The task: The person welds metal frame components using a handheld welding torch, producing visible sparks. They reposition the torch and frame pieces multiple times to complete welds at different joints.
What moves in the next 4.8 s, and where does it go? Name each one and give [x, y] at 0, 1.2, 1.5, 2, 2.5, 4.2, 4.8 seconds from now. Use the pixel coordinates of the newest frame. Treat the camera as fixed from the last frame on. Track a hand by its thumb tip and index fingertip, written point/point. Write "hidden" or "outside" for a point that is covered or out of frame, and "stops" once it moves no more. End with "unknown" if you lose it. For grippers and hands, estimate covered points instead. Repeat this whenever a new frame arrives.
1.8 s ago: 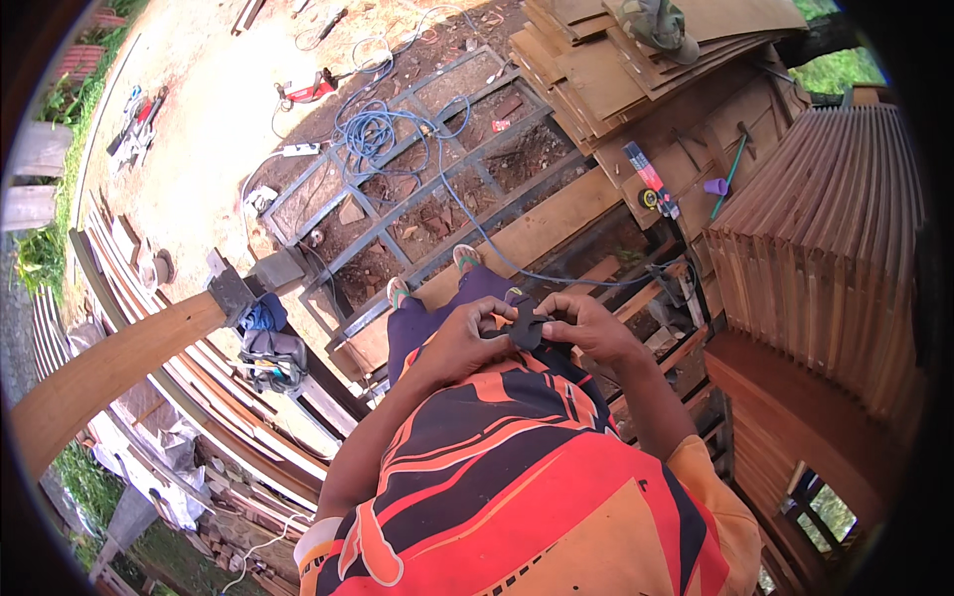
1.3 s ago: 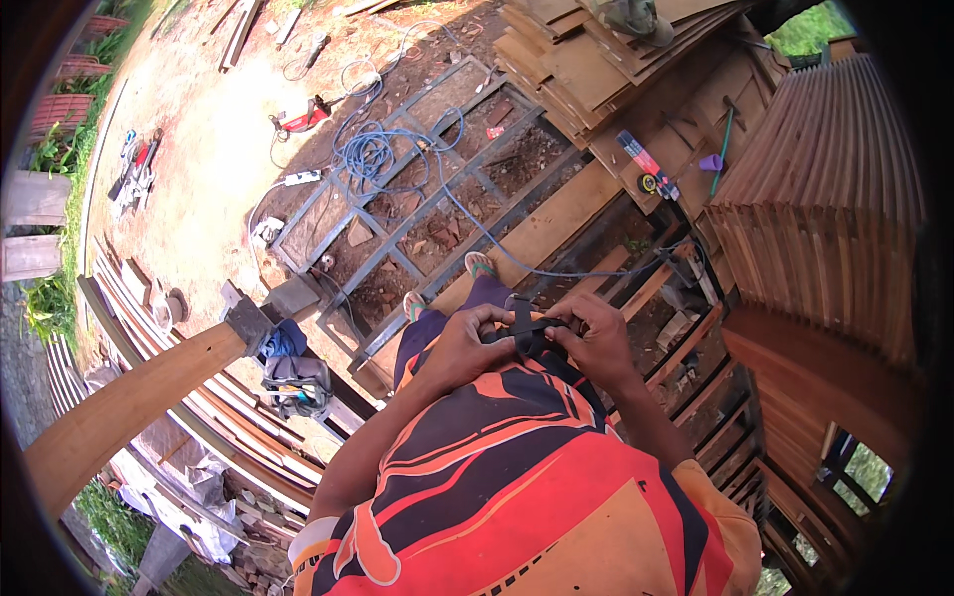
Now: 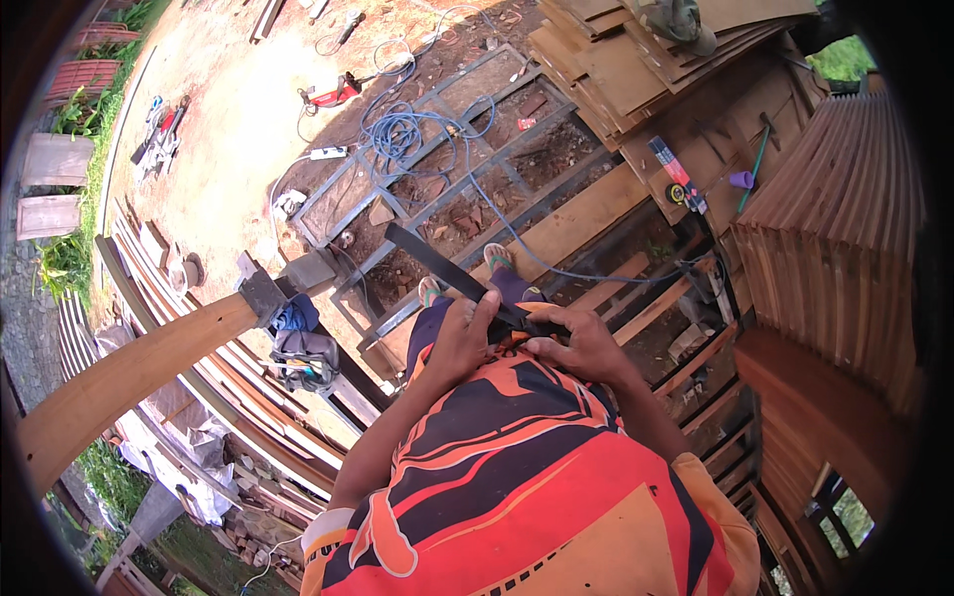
left hand: [492, 294]/[495, 306] [511, 312]/[507, 326] [507, 315]/[502, 326] [489, 337]/[486, 341] [520, 323]/[513, 319] [508, 321]/[506, 333] [507, 316]/[512, 319]
right hand: [532, 343]/[530, 321] [525, 322]/[524, 303] [523, 325]/[521, 311] [525, 330]/[524, 313] [523, 328]/[522, 313] [520, 316]/[520, 306] [519, 318]/[518, 306]

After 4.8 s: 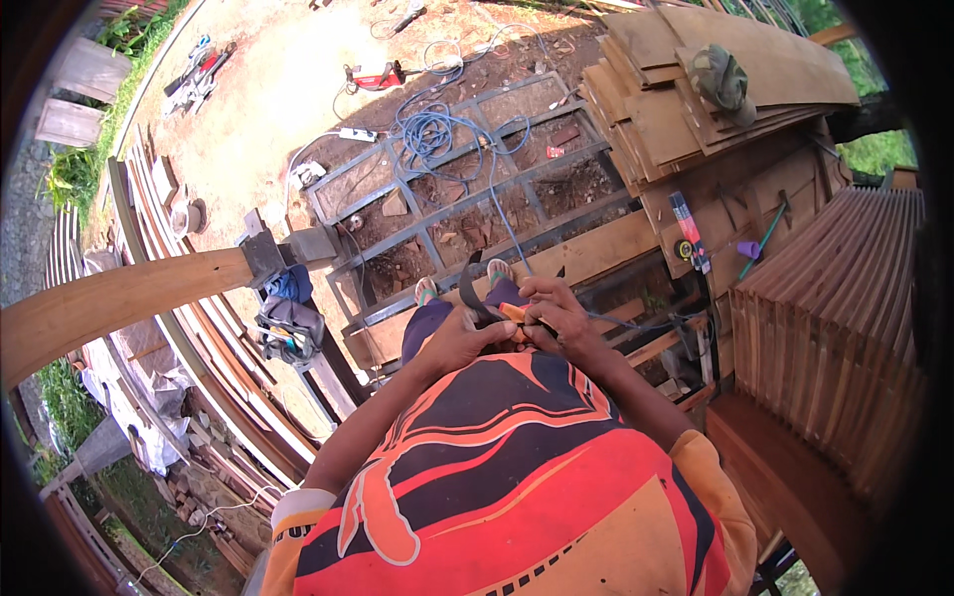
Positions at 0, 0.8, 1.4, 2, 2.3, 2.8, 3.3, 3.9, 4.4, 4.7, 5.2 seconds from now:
left hand: [514, 325]/[516, 330] [495, 309]/[502, 318] [494, 310]/[498, 323] [484, 293]/[496, 320] [491, 298]/[499, 317] [499, 324]/[501, 319] [491, 342]/[488, 342] [493, 336]/[486, 344] [470, 327]/[472, 345] [447, 300]/[461, 324] [437, 273]/[451, 304]
right hand: [524, 330]/[527, 318] [514, 333]/[514, 324] [515, 329]/[512, 319] [514, 327]/[509, 315] [512, 327]/[506, 312] [511, 326]/[512, 318] [523, 331]/[538, 327] [502, 353]/[513, 337] [532, 361]/[534, 353] [530, 362]/[529, 356] [506, 365]/[506, 361]

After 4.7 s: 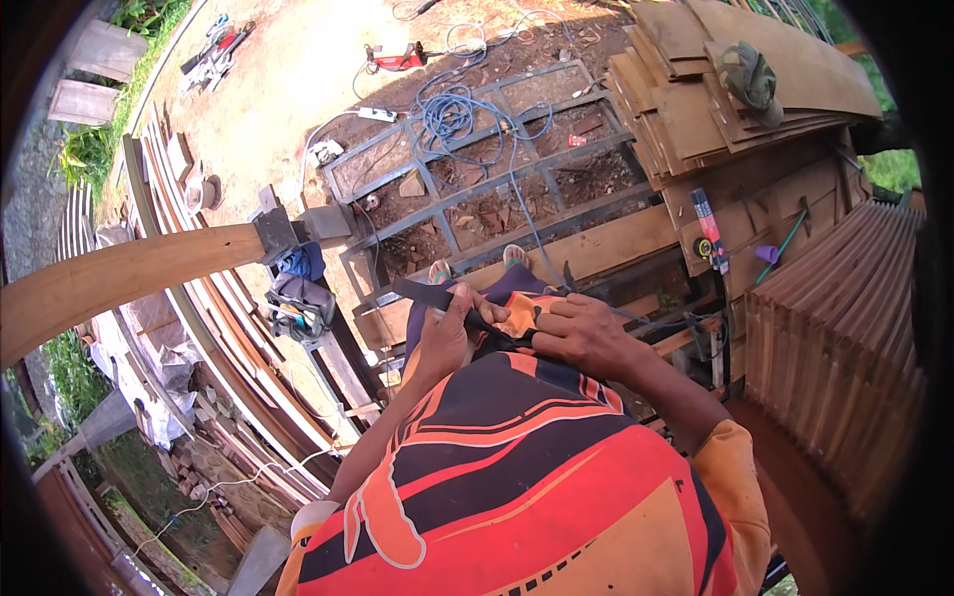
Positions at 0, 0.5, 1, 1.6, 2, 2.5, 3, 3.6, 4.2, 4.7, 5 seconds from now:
left hand: [460, 283]/[474, 309] [451, 254]/[464, 288] [447, 266]/[464, 297] [436, 264]/[464, 302] [429, 271]/[455, 304] [414, 283]/[443, 312] [402, 276]/[432, 310] [431, 308]/[429, 292] [509, 340]/[505, 332] [509, 336]/[501, 333] [508, 330]/[499, 327]
right hand: [543, 352]/[543, 346] [518, 354]/[519, 349] [501, 328]/[522, 334] [496, 338]/[519, 330] [488, 352]/[519, 333] [488, 354]/[515, 333] [504, 360]/[511, 330] [537, 354]/[531, 332] [525, 348]/[518, 323] [531, 351]/[525, 320] [527, 343]/[524, 316]

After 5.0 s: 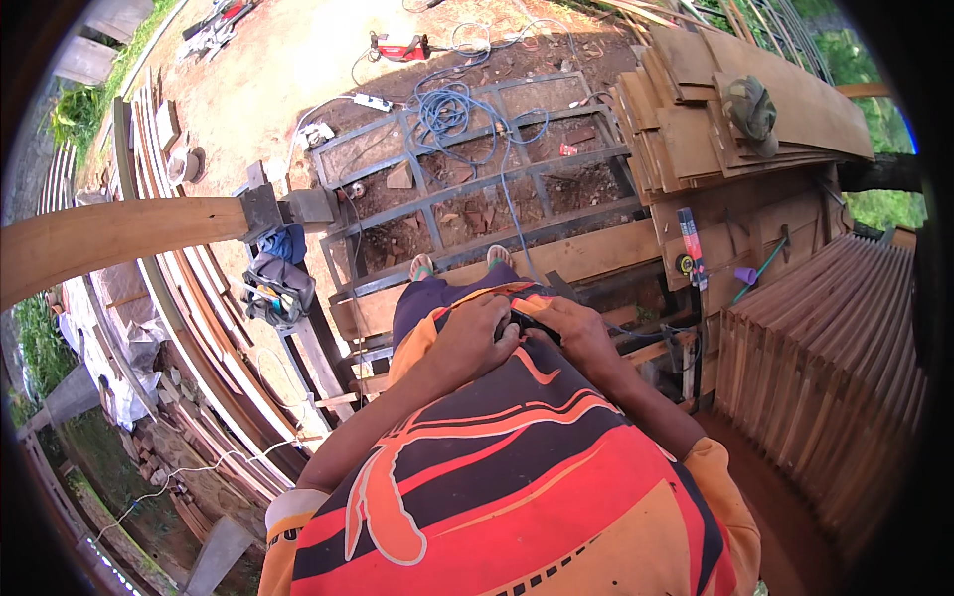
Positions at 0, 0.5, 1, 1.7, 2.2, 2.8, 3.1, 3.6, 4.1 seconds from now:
left hand: [510, 325]/[501, 322] [499, 314]/[489, 320] [508, 316]/[506, 320] [479, 304]/[475, 318] [347, 212]/[362, 247] [554, 81]/[556, 116] [503, 132]/[512, 147] [498, 312]/[507, 315] [455, 315]/[458, 291]
right hand: [527, 339]/[525, 313] [521, 327]/[528, 308] [522, 323]/[530, 308] [510, 325]/[509, 312] [488, 338]/[477, 314] [550, 265]/[509, 278] [613, 308]/[599, 316] [557, 321]/[562, 326] [477, 287]/[483, 282]

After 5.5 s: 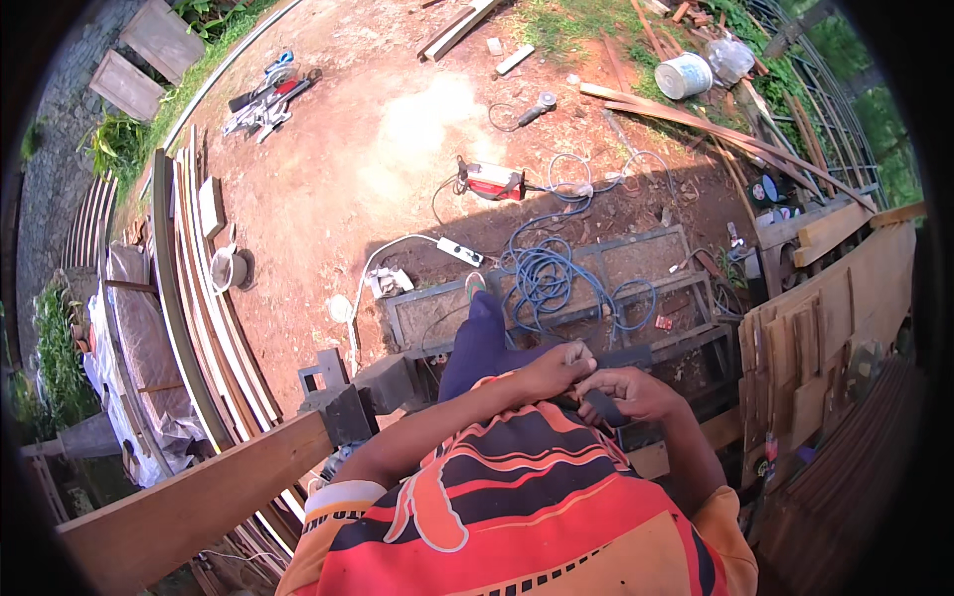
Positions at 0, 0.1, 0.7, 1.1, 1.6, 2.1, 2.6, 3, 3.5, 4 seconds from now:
left hand: [594, 360]/[588, 368] [579, 347]/[578, 353] [428, 194]/[435, 185] [378, 86]/[384, 80] [376, 41]/[377, 42] [358, 23]/[366, 24] outside outside outside outside
right hand: [599, 410]/[581, 406] [582, 383]/[570, 379] [427, 156]/[429, 154] [389, 99]/[387, 103] [381, 36]/[383, 48] [363, 27]/[357, 34] [385, 4]/[377, 10] [395, 3]/[392, 8] outside outside

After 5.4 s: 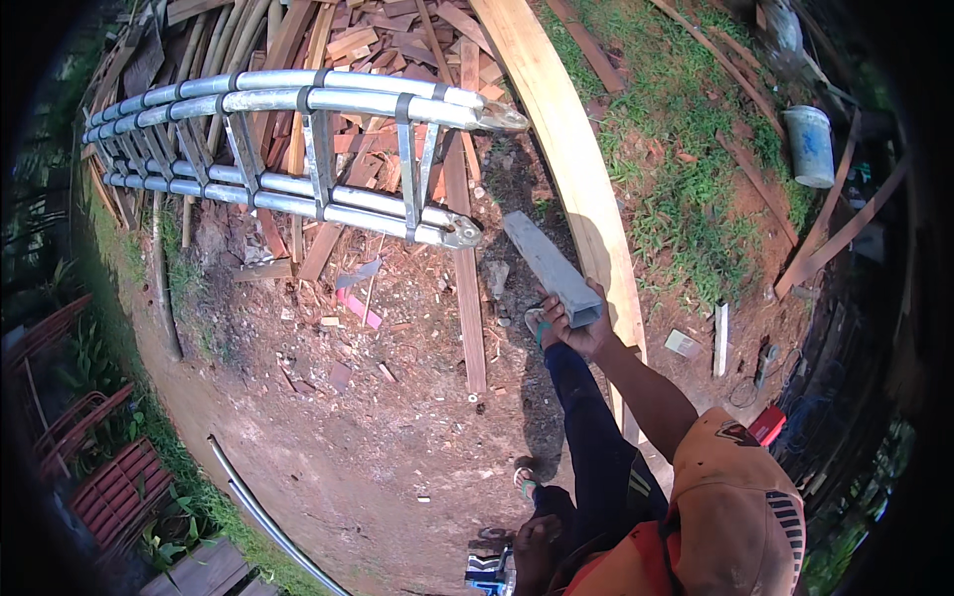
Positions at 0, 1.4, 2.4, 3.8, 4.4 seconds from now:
short grey square metal tube: [552, 268] [695, 539] [811, 466] [849, 446] [851, 442]
left hand: [542, 523]/[550, 517] [720, 538]/[704, 551] [828, 471]/[820, 473] [860, 443]/[856, 447] [861, 440]/[852, 447]
right hand: [594, 277]/[544, 285] outside/[673, 583] [679, 533]/[674, 529] [785, 522]/[780, 520] [793, 504]/[788, 504]

